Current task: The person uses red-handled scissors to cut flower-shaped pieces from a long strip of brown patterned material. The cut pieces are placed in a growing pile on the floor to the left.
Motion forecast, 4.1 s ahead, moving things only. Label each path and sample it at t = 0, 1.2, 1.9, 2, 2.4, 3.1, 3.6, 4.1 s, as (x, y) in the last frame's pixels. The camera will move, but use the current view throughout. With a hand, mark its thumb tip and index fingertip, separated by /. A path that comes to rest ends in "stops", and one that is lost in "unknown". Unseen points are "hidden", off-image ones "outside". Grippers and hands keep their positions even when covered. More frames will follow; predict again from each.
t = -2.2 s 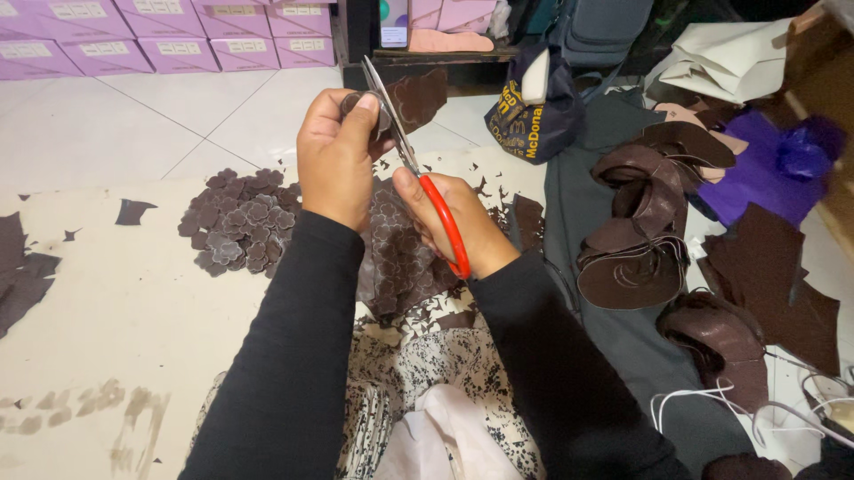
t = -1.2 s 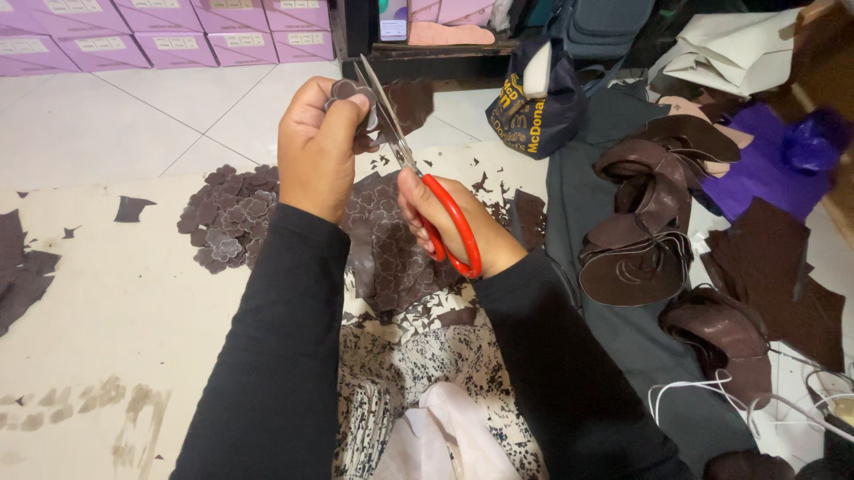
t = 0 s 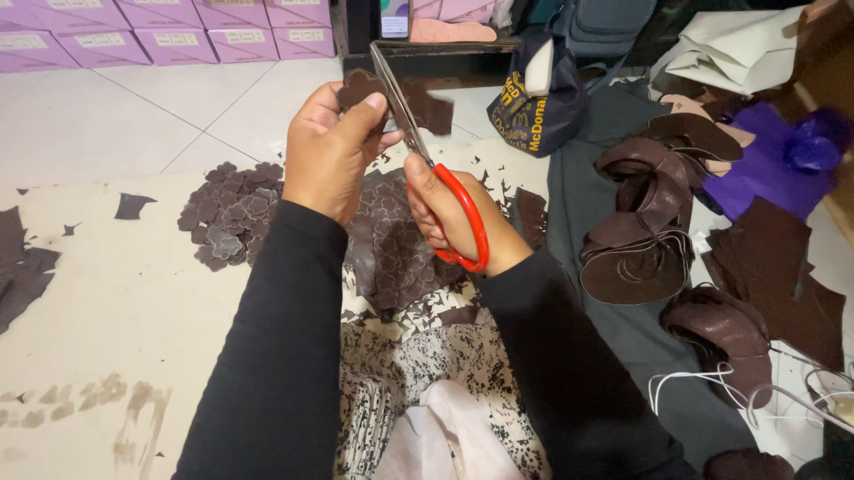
red-handled scissors: (427, 161) (454, 160) (477, 135) (484, 137) (449, 155) (440, 171) stops
brown strip with flower outlines: (427, 109) (428, 199) (425, 179) (427, 173) (388, 164) (397, 136) stops
brown flower cutout: (362, 96) (207, 166) hidden hidden hidden hidden hidden hidden
left hand: (373, 97)/(374, 89) (231, 128)/(159, 135) (410, 102)/(440, 125) (440, 148)/(452, 149) (385, 123)/(398, 125) (393, 100)/(397, 97) stops
right hand: (415, 158)/(429, 212) (423, 184)/(437, 177) (432, 157)/(450, 158) (441, 153)/(455, 155) (417, 168)/(430, 178) (421, 177)/(432, 208) (422, 166)/(433, 205) (419, 162)/(433, 208)

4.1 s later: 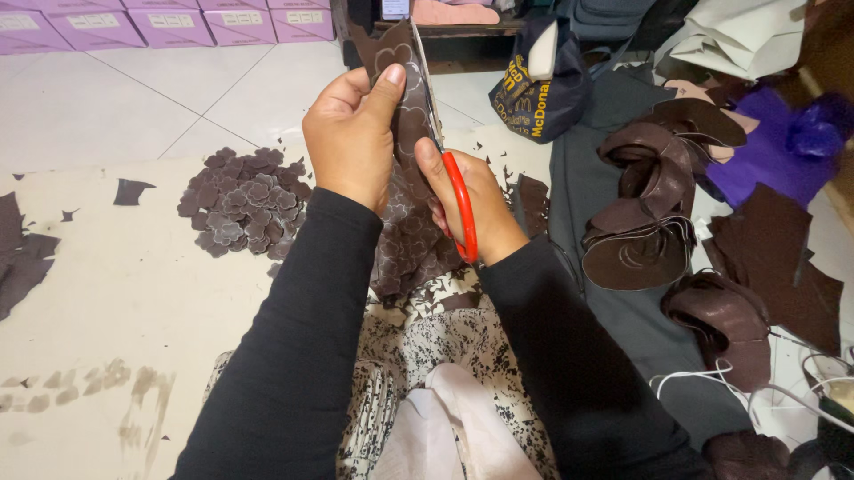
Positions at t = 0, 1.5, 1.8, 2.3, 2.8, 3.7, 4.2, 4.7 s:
brown strip with flower outlines: (407, 115) (404, 114) (406, 114) (385, 113) (385, 119) (413, 137) (410, 134) (407, 139)
left hand: (395, 75)/(397, 74) (396, 75)/(397, 69) (403, 77)/(396, 64) (393, 79)/(382, 55) (396, 97)/(382, 68) (415, 101)/(413, 99) (410, 94)/(410, 91) (406, 95)/(412, 94)
right hand: (424, 144)/(438, 192) (423, 154)/(437, 185) (434, 149)/(447, 189) (431, 156)/(451, 195) (429, 163)/(445, 196) (437, 154)/(433, 188) (431, 142)/(428, 189) (430, 148)/(441, 194)

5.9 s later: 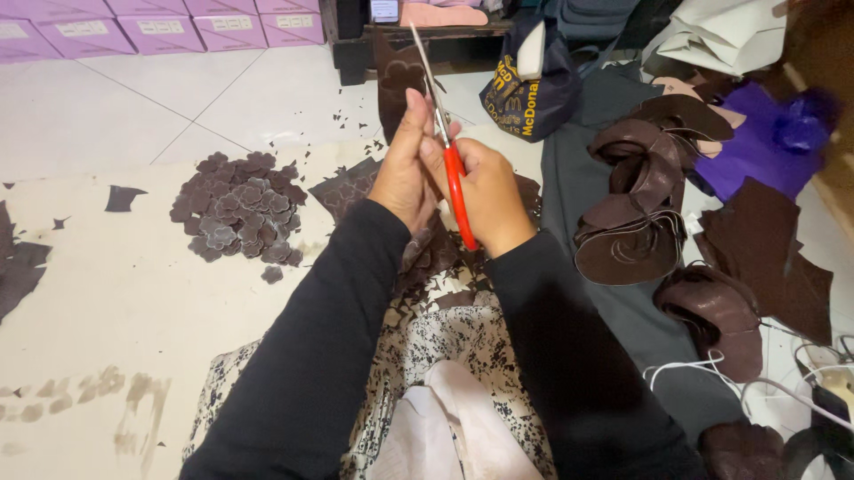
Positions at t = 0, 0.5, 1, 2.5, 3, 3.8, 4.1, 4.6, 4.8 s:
red-handled scissors: (447, 144) (437, 147) stops
brown strip with flower outlines: (399, 87) (360, 90) (355, 94) (319, 76) (326, 74) (335, 88) (340, 89) (330, 87) (328, 87)
left hand: (405, 92)/(442, 90) (393, 87)/(377, 81) (388, 81)/(374, 91) (375, 75)/(371, 85) (382, 81)/(357, 96) (393, 85)/(398, 90) (396, 83)/(402, 91) (385, 83)/(388, 91) (382, 80)/(386, 88)
right hand: (427, 149)/(443, 180) (421, 140)/(428, 190) (416, 147)/(425, 195) (410, 147)/(424, 198) (412, 151)/(428, 198) (419, 145)/(422, 190) stops

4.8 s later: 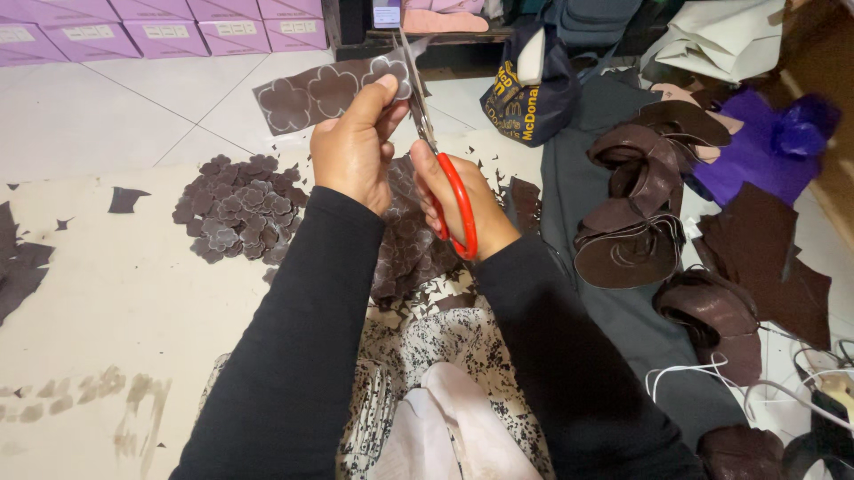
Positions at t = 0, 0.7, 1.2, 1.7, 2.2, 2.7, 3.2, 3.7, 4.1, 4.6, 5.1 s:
red-handled scissors: (435, 152) (436, 152) (436, 153) (403, 149) (405, 154) (407, 153) (408, 151) (421, 144) (423, 144) (429, 144) (430, 146)
brown strip with flower outlines: (332, 91) (339, 98) (346, 99) (307, 104) (316, 101) (318, 101) (319, 97) (308, 79) (315, 80) (323, 83) (317, 76)
left hand: (385, 84)/(389, 92) (394, 87)/(398, 92) (402, 92)/(410, 97) (366, 85)/(366, 79) (375, 83)/(384, 84) (375, 81)/(391, 74) (375, 76)/(393, 68) (365, 69)/(376, 71) (375, 70)/(387, 80) (387, 68)/(396, 82) (381, 70)/(387, 77)
right hand: (421, 145)/(428, 195) (420, 143)/(428, 194) (415, 159)/(427, 197) (415, 175)/(396, 186) (388, 182)/(416, 116) (401, 186)/(423, 112) (402, 187)/(428, 121) (431, 151)/(395, 138) (433, 149)/(397, 146) (435, 150)/(400, 156) (430, 151)/(404, 167)

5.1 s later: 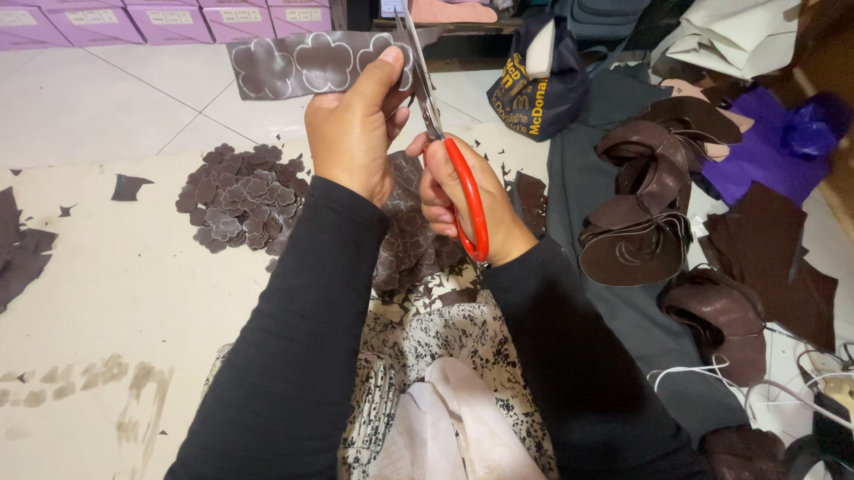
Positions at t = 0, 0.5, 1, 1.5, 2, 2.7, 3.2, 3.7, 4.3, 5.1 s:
brown strip with flower outlines: (324, 63) (326, 44) (323, 44) (338, 23) (348, 23) (364, 15) (355, 16) (361, 17) (367, 23) (379, 22)
left hand: (389, 58)/(396, 65) (398, 64)/(396, 56) (396, 58)/(390, 59) (381, 55)/(377, 46) (390, 59)/(388, 51) (391, 59)/(391, 59) (397, 67)/(395, 49) (401, 70)/(399, 62) (406, 74)/(404, 69) (400, 77)/(387, 58)
right hand: (438, 142)/(411, 158) (452, 143)/(412, 160) (438, 144)/(410, 161) (441, 150)/(415, 163) (443, 150)/(416, 164) (437, 152)/(411, 165) (429, 157)/(407, 169) (438, 153)/(414, 167) (446, 149)/(414, 167) (438, 163)/(421, 178)

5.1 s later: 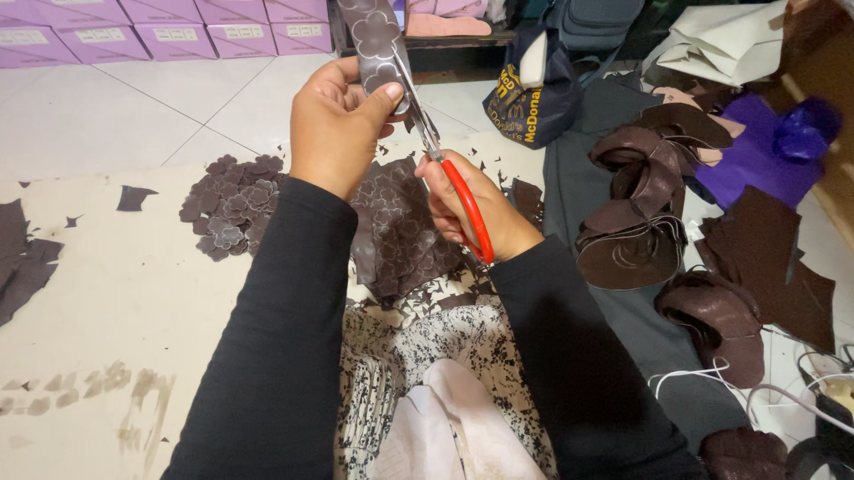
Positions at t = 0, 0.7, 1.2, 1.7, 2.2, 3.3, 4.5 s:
brown strip with flower outlines: (375, 35) (367, 47) (364, 72) (357, 51) (376, 38) (396, 46) (392, 56)
left hand: (395, 87)/(383, 69) (400, 92)/(391, 85) (410, 94)/(398, 87) (396, 86)/(390, 80) (393, 84)/(391, 48) (402, 98)/(398, 64) (407, 72)/(407, 49)
right hand: (433, 168)/(418, 183) (443, 161)/(419, 179) (446, 153)/(418, 167) (440, 157)/(416, 173) (430, 168)/(405, 163) (433, 169)/(414, 174) (408, 142)/(434, 140)

